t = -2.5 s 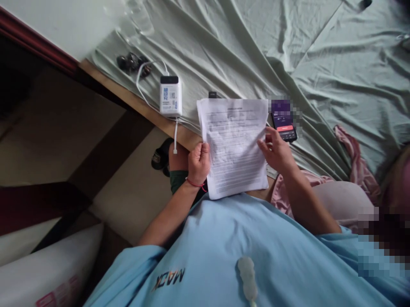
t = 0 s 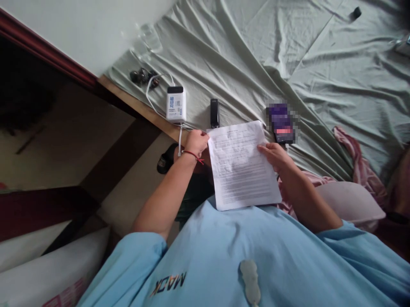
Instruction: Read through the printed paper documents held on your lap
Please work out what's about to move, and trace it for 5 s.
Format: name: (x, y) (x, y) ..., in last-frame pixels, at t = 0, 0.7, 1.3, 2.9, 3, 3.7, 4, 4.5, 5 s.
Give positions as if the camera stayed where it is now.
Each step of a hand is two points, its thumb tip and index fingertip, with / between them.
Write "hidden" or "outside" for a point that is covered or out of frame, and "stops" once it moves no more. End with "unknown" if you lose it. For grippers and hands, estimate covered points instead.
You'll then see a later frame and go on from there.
stack of printed white papers: (243, 165) (244, 162) (244, 162) (244, 159) (244, 159) (258, 154) (250, 150) (239, 150) (236, 148)
left hand: (209, 137)/(209, 139) (211, 132)/(211, 136) (206, 132)/(211, 126) (214, 120)/(220, 118) (214, 121)/(220, 119) (208, 124)/(212, 120) (212, 148)/(223, 145) (211, 147)/(209, 162) (213, 146)/(209, 160)
right hand: (256, 147)/(254, 152) (260, 142)/(262, 149) (261, 142)/(261, 148) (262, 139)/(262, 145) (262, 139)/(263, 146) (284, 142)/(281, 149) (281, 137)/(274, 139) (267, 135)/(265, 142) (263, 147)/(263, 151)

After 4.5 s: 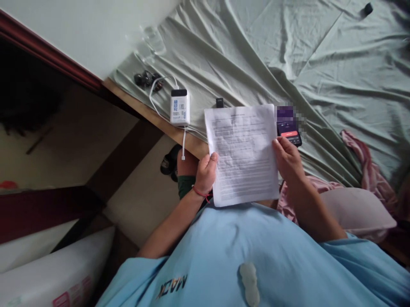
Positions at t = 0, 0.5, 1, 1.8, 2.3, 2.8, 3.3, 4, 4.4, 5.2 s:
stack of printed white papers: (243, 155) (240, 153) (241, 148) (234, 145) (236, 145) (237, 145) (238, 146) (238, 147) (238, 146) (244, 145)
left hand: (216, 152)/(213, 167) (217, 150)/(213, 164) (217, 146)/(212, 157) (209, 142)/(208, 152) (209, 143)/(209, 152) (211, 143)/(209, 151) (211, 143)/(208, 153) (212, 143)/(211, 150) (212, 142)/(210, 152) (217, 144)/(215, 152)
right hand: (273, 140)/(270, 146) (268, 151)/(267, 155) (270, 151)/(267, 155) (262, 158)/(264, 161) (263, 165)/(265, 168) (264, 164)/(265, 168) (265, 165)/(265, 170) (266, 165)/(265, 169) (265, 164)/(266, 167) (270, 161)/(272, 166)

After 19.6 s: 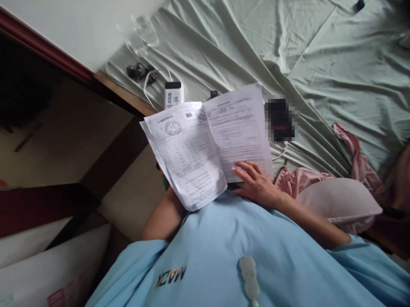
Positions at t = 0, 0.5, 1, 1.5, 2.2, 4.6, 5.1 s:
stack of printed white papers: (215, 147) (213, 148) (238, 131) (235, 145) (238, 149) (244, 150) (243, 156)
right hand: (235, 189)/(231, 170) (229, 192)/(223, 177) (270, 156)/(280, 145) (265, 153)/(267, 144) (262, 146)/(262, 137) (268, 135)/(268, 141) (262, 141)/(263, 148)

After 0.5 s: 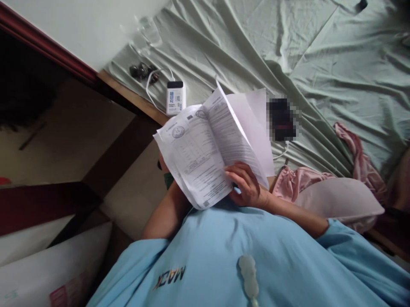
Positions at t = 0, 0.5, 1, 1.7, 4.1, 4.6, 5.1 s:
stack of printed white papers: (215, 147) (239, 130) (236, 144) (239, 148) (245, 149) (244, 155) (245, 157)
right hand: (229, 190)/(224, 175) (271, 155)/(281, 144) (266, 153)/(268, 143) (263, 145)/(263, 136) (269, 134)/(269, 140) (263, 140)/(264, 147) (262, 144)/(260, 148)

